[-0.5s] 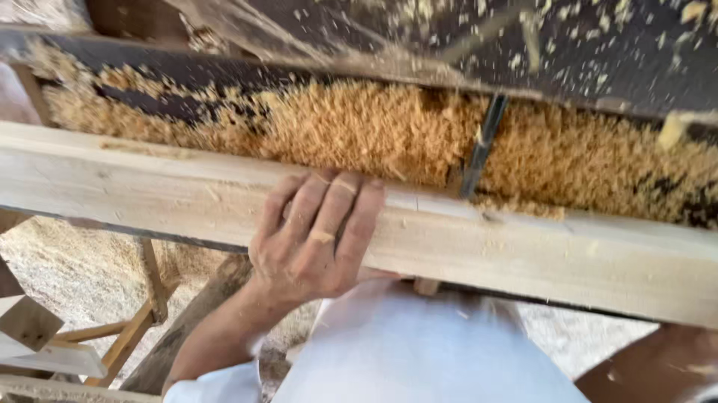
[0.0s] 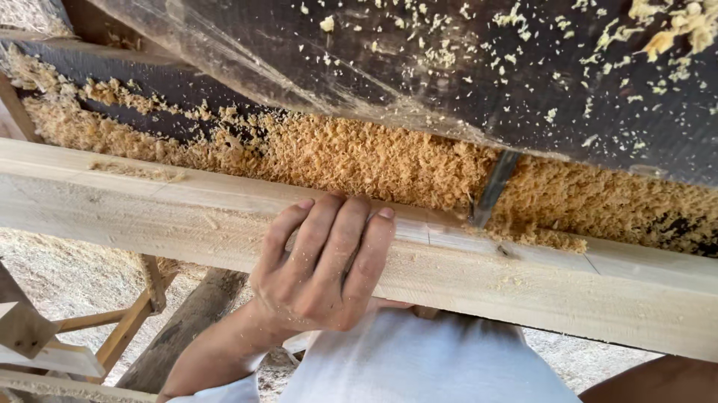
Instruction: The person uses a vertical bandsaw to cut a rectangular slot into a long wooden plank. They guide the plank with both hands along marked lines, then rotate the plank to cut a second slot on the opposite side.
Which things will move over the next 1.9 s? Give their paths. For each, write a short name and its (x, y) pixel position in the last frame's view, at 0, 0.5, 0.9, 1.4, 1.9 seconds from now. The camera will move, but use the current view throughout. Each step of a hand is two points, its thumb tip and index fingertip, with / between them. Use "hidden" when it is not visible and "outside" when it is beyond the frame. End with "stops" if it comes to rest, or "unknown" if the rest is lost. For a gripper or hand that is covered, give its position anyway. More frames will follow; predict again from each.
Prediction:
long pale wooden plank: (402, 260) (397, 236) (388, 257) (406, 263) (406, 257)
left hand: (388, 242)/(381, 207) (406, 250)/(375, 191) (397, 301)/(348, 194) (323, 258)/(271, 203) (320, 242)/(272, 193)
right hand: (537, 277)/(625, 190) (531, 277)/(625, 187) (532, 308)/(646, 255) (530, 324)/(639, 272) (533, 322)/(646, 273)

